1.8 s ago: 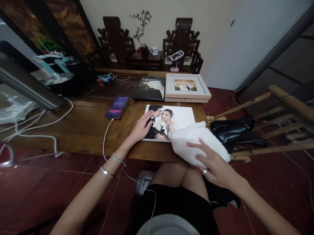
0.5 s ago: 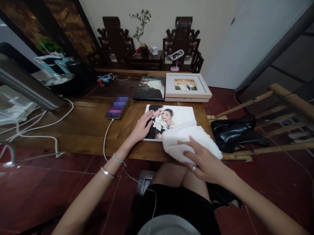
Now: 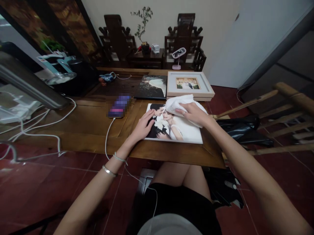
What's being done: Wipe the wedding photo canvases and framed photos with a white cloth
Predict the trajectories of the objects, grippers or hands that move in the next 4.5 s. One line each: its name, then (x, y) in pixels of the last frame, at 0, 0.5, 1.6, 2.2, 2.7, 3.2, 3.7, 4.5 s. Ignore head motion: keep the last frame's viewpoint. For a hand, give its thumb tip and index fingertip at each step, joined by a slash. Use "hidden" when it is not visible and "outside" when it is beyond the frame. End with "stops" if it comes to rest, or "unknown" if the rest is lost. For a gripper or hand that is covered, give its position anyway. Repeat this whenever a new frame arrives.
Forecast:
white cloth: (186, 110) (183, 123) (179, 107) (178, 130) (175, 113) (189, 122) (164, 123) (167, 106)
left hand: (155, 120)/(157, 112) (155, 120)/(157, 112) (154, 120)/(157, 111) (154, 119)/(157, 112) (154, 119)/(157, 112) (154, 119)/(157, 112) (146, 113)/(151, 105) (156, 120)/(158, 113)
right hand: (176, 110)/(176, 112) (175, 134)/(172, 133) (167, 109)/(167, 112) (175, 145)/(168, 146) (167, 127)/(163, 127) (186, 137)/(177, 134) (159, 138)/(153, 137) (163, 112)/(156, 112)

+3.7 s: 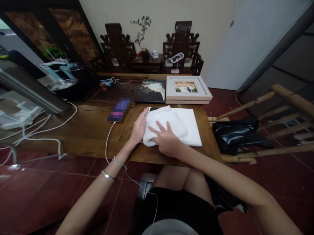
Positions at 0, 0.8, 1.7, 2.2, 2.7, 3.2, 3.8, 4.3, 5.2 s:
white cloth: (164, 126) (166, 109) (196, 130) (194, 116) (193, 109) (199, 147) (189, 108) (195, 145) (187, 116)
left hand: (145, 117)/(150, 109) (155, 123)/(157, 116) stops
right hand: (159, 141)/(152, 140) (162, 115)/(155, 115) (197, 149)/(182, 144) (195, 126)/(183, 124) (194, 115)/(184, 114) (207, 168)/(188, 165) (191, 116)/(182, 116) (199, 168)/(186, 166) (187, 129)/(177, 128)

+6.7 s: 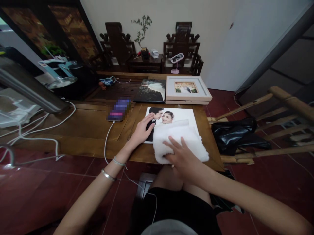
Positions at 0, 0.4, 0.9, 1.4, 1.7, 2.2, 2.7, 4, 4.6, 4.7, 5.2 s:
white cloth: (178, 142) (176, 126) (169, 116) (181, 133) (188, 115) (161, 107) (195, 118) (180, 133) (187, 127) (179, 125) (210, 136)
white wedding portrait canvas with yellow stand: (171, 126) (171, 126) (171, 126) (171, 126) (171, 126) (171, 126) (171, 126) (171, 126) (170, 124) (169, 122) (194, 103)
left hand: (155, 123)/(157, 116) (155, 123)/(157, 116) (149, 119)/(152, 110) (152, 122)/(154, 113) (152, 124)/(156, 115) (151, 123)/(156, 117) (152, 123)/(156, 116) (152, 123)/(156, 116) (148, 117)/(147, 104) (143, 112)/(142, 98) (161, 124)/(159, 119)
right hand: (173, 162)/(162, 157) (172, 139)/(161, 134) (162, 130)/(155, 125) (183, 150)/(171, 146) (181, 124)/(174, 120) (156, 113)/(149, 111) (193, 127)/(184, 122) (182, 153)/(169, 150) (174, 144)/(173, 139) (166, 143)/(166, 139) (197, 119)/(202, 117)

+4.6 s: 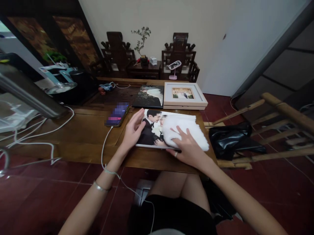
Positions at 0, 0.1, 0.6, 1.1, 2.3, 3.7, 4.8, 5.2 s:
white cloth: (184, 132) (176, 130) (205, 141) (230, 128) (197, 135) (193, 131) (195, 147) (187, 117)
white wedding portrait canvas with yellow stand: (167, 129) (166, 127) (190, 110) (172, 129) (163, 130) (167, 131) stops
left hand: (146, 122)/(145, 110) (141, 118)/(140, 105) (158, 129)/(157, 124) (146, 122)/(150, 123) (153, 131)/(149, 125) (153, 132)/(154, 123) stops
right hand: (171, 149)/(170, 144) (163, 148)/(164, 144) (192, 125)/(197, 123) (221, 131)/(236, 127) (197, 152)/(187, 151) (194, 146)/(182, 142) (199, 166)/(184, 161) (177, 124)/(175, 123)

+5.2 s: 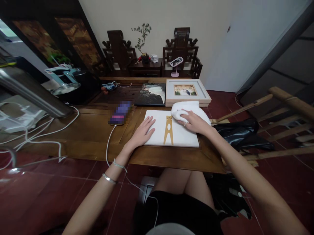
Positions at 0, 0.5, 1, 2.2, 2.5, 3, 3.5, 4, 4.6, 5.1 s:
white cloth: (190, 114) (196, 138) (190, 117) (190, 122) (188, 113) (198, 145) (183, 115) (179, 150) (173, 113) (173, 136)
right hand: (180, 122)/(177, 120) (195, 156)/(184, 153) (182, 125)/(181, 124) (183, 129)/(181, 128) (181, 119)/(179, 119) (200, 162)/(190, 162) (172, 120)/(168, 118) (175, 174)/(166, 169) (167, 122)/(160, 119) (168, 153)/(160, 149)

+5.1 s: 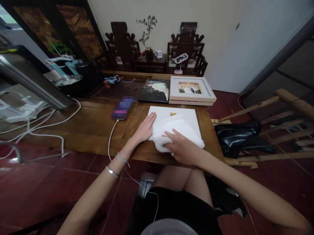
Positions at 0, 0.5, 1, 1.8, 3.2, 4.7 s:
white cloth: (177, 134) (177, 111) (178, 135) (168, 131) (199, 127) (200, 134)
left hand: (155, 123)/(158, 115) (155, 123)/(158, 115) (155, 123)/(158, 115) (145, 113)/(150, 108) (156, 123)/(158, 117) (156, 123)/(158, 117)
right hand: (171, 151)/(163, 146) (169, 120)/(164, 117) (170, 152)/(164, 147) (163, 145)/(155, 143) (194, 139)/(191, 140) (199, 147)/(196, 149)

